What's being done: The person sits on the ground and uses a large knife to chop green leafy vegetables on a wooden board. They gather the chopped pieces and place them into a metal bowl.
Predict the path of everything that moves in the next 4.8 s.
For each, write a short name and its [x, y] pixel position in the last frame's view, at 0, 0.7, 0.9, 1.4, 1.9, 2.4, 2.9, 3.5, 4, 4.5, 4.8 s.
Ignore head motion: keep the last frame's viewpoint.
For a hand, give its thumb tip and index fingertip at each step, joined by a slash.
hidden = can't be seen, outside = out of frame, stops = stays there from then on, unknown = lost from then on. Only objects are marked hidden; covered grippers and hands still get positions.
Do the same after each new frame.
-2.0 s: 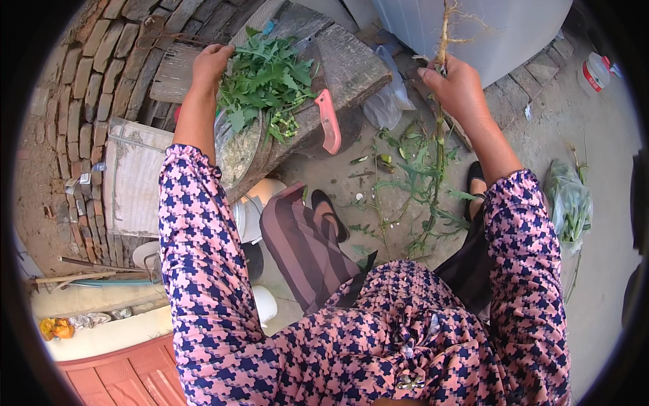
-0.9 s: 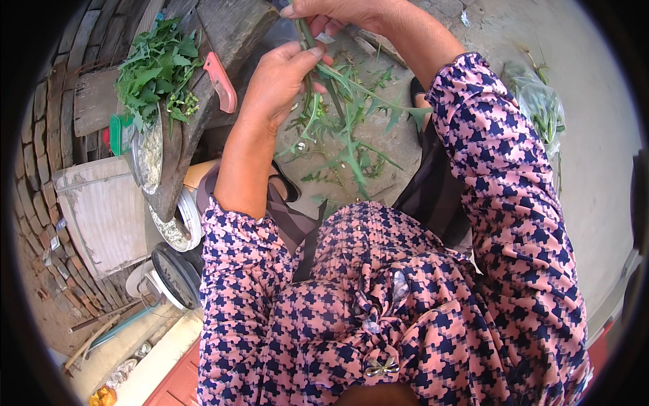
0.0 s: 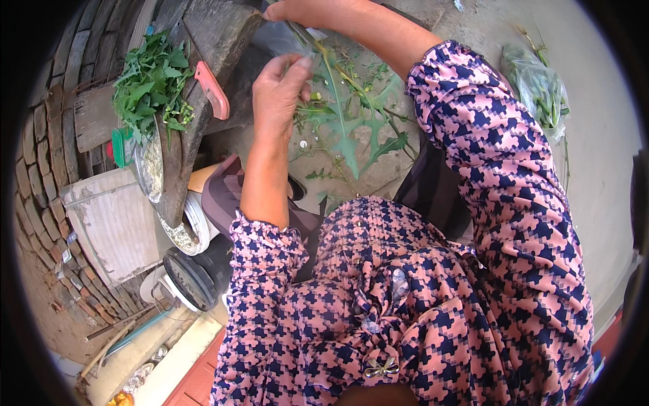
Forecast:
long leafy plant stalk with root: [333, 63] [336, 80] [338, 79] [335, 84] [331, 83] [328, 84] [332, 85] [337, 89] [316, 77] [340, 79] [332, 81]
handful of jagged green leaves: [306, 110] [306, 115] [327, 117] [325, 129] [314, 135] [311, 135] [297, 162] [338, 177] [326, 144] [306, 166] [312, 146]
left hand: [305, 57]/[309, 62] [286, 82]/[299, 81] [320, 77]/[327, 79] [318, 93]/[325, 93] [305, 93]/[308, 96] [322, 91]/[319, 95] [295, 122]/[302, 122] [346, 131]/[360, 125] [330, 107]/[327, 103] [304, 126]/[308, 125] [299, 100]/[303, 98]
right hand: [274, 11]/[287, 5] [271, 11]/[286, 10] [276, 11]/[286, 10] [274, 5]/[284, 2] outside [261, 15]/[274, 12] outside/[278, 0] outside [266, 46]/[278, 53] outside/[283, 5] [267, 1]/[275, 12]

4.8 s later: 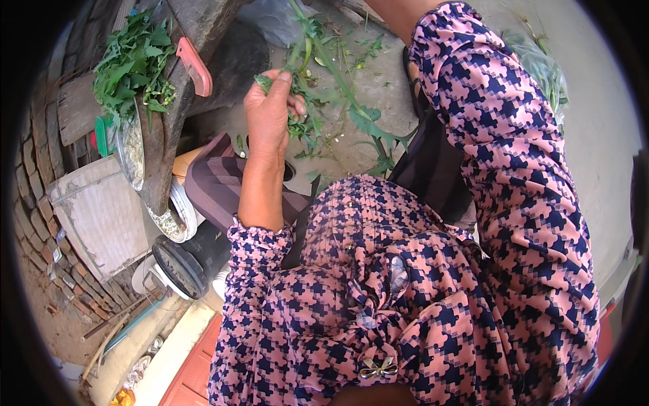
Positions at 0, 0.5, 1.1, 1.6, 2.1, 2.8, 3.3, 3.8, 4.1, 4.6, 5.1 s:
long leafy plant stalk with root: [322, 53] [320, 47] [323, 27] outside [324, 13] [310, 35] [303, 42] [311, 32] [335, 28] [325, 11] outside
handful of jagged green leaves: [300, 122] [322, 133] [310, 143] [91, 110] [133, 50] hidden hidden hidden hidden hidden hidden
thin green sprig with buds: hidden hidden hidden hidden hidden [357, 118] [351, 115] [344, 107] [273, 101] [257, 93] [255, 105]
left hand: [287, 73]/[291, 72] [339, 87]/[340, 79] [315, 99]/[318, 94] [59, 95]/[64, 87] [114, 40]/[107, 53] [352, 89]/[344, 90] [324, 80]/[327, 75] [311, 105]/[310, 99] [228, 108]/[237, 101] [208, 113]/[216, 105] [208, 119]/[216, 115]

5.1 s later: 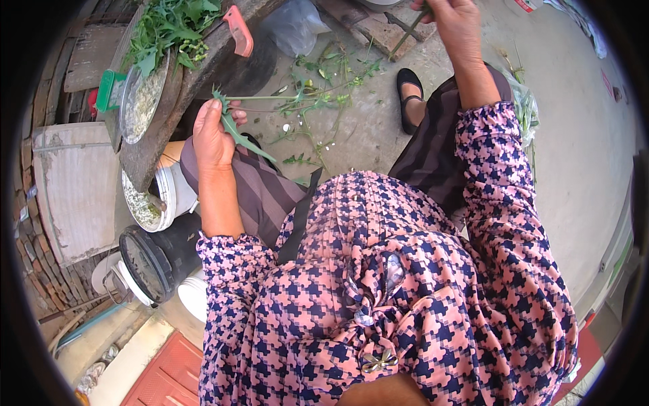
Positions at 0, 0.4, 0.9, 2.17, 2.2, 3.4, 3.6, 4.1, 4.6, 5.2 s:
thin green sprig with buds: [264, 99] [282, 97] [330, 95] [325, 89] [325, 89] hidden hidden hidden hidden hidden
bunch of long serrated leaves and buds: hidden hidden hidden hidden hidden hidden hidden hidden [287, 131] [286, 160]
left hand: [214, 103]/[222, 101] [238, 89]/[246, 89] [293, 78]/[301, 72] [299, 77]/[307, 76] [297, 76]/[303, 75] [271, 93]/[272, 98] [274, 132]/[268, 135] [310, 165]/[318, 157] [296, 156]/[295, 157] [304, 121]/[309, 119]
right hand: outside [366, 36]/[365, 19] [320, 100]/[324, 99] [308, 49]/[314, 52] [307, 50]/[313, 52] [345, 35]/[351, 32] [358, 32]/[357, 9] [346, 65]/[340, 39] [355, 63]/[350, 38] [348, 26]/[363, 32]

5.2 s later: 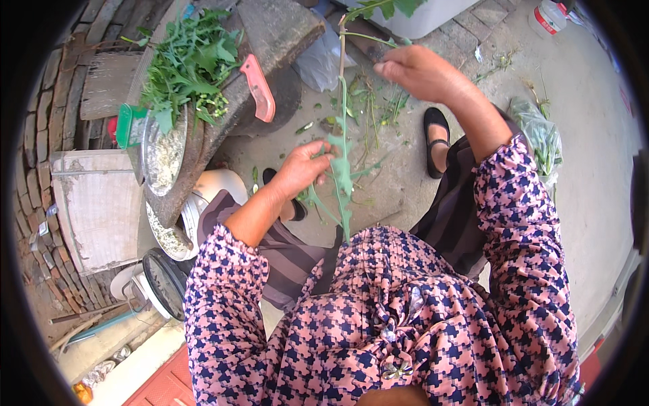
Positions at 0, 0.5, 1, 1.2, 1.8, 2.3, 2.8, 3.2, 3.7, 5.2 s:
branching leafy plant stalk: [357, 37] [372, 58] [347, 103] [386, 82] [364, 124] [379, 138] [371, 128] [365, 130] [367, 133] [370, 114]
bunch of long serrated leaves and buds: [316, 195] [318, 158] [328, 170] [328, 163] [347, 171] [334, 168] [340, 192] [340, 176] [342, 165] [347, 163]
left hand: [333, 158]/[337, 154] [320, 115]/[324, 108] [333, 110]/[338, 114] [327, 119]/[331, 114] [362, 117]/[359, 118] [358, 122]/[357, 127] [383, 154]/[381, 144] [369, 127]/[364, 130] [367, 133]/[359, 131] [366, 132]/[361, 131]
right hand: [377, 71]/[389, 74] [347, 80]/[341, 70] [351, 105]/[352, 98] [373, 70]/[375, 64] [336, 85]/[345, 87] [340, 71]/[350, 82] [354, 22]/[358, 35] [338, 101]/[351, 99] [347, 66]/[352, 76] [353, 60]/[363, 73]

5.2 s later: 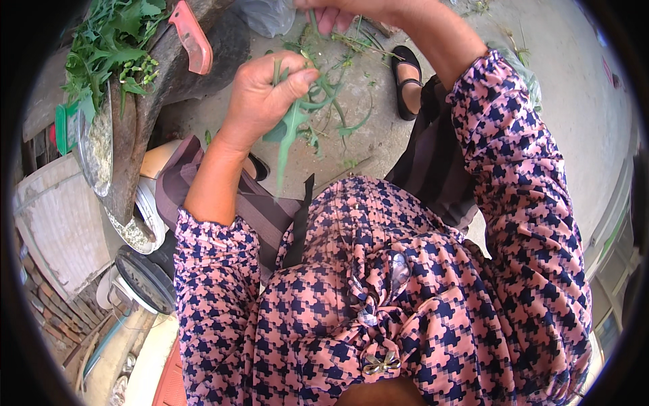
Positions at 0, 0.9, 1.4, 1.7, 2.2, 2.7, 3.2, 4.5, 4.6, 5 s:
cleaver with pink handle: [184, 17] [184, 17] [184, 17] [184, 17] [184, 17] [184, 17] [184, 17] [184, 17] outside outside
branching leafy plant stalk: [319, 56] [331, 39] [312, 40] [310, 37] hidden hidden hidden hidden hidden hidden
bunch of long serrated leaves and buds: [295, 114] [274, 121] [295, 125] [299, 122] [284, 115] [251, 129] [277, 146] [81, 171] [64, 142] [110, 45]
left hand: [314, 73]/[310, 74] [292, 62]/[292, 67] [318, 75]/[317, 68] [313, 72]/[315, 68] [275, 71]/[276, 70] [213, 100]/[215, 101] [239, 108]/[241, 114] [54, 159]/[59, 154] [38, 128]/[42, 125] unknown
right hand: outside/[309, 11] [311, 41]/[318, 33] outside/[311, 8] outside/[310, 5] outside [317, 15]/outside [278, 168]/[262, 143] outside outside outside

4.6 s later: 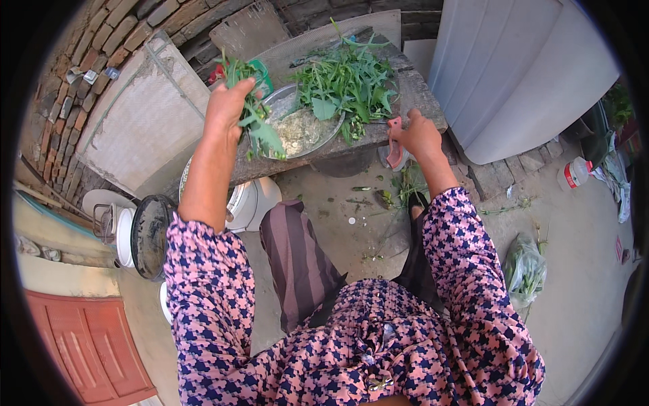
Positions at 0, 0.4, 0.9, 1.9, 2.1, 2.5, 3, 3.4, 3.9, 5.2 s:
cleaver with pink handle: [396, 127] [386, 133] [391, 116] [402, 111] [401, 113] [402, 112] [403, 116] [410, 153] [413, 176] [363, 158]
metal bowl of pale meal: [298, 122] [298, 122] [298, 122] [298, 122] [298, 122] [286, 135] [271, 199] [352, 234] [342, 244] [335, 255]
bunch of long serrated leaves and buds: [253, 114] [305, 95] hidden hidden hidden hidden hidden hidden hidden hidden
left hand: [253, 79]/[249, 79] [321, 60]/[289, 65] [358, 81]/[342, 61] [249, 94]/[229, 92] [249, 153]/[241, 159] [266, 159]/[271, 157] [241, 232]/[240, 213] [320, 250]/[320, 235] [323, 254]/[321, 246] [344, 244]/[345, 244]
right hand: [395, 130]/[411, 119] [380, 144]/[393, 134] [381, 124]/[383, 120] [396, 117]/[398, 109] [401, 116]/[400, 110] [400, 114]/[401, 108] [400, 114]/[401, 113] [405, 112]/[405, 116] [398, 109]/[398, 114] [389, 119]/[394, 122]

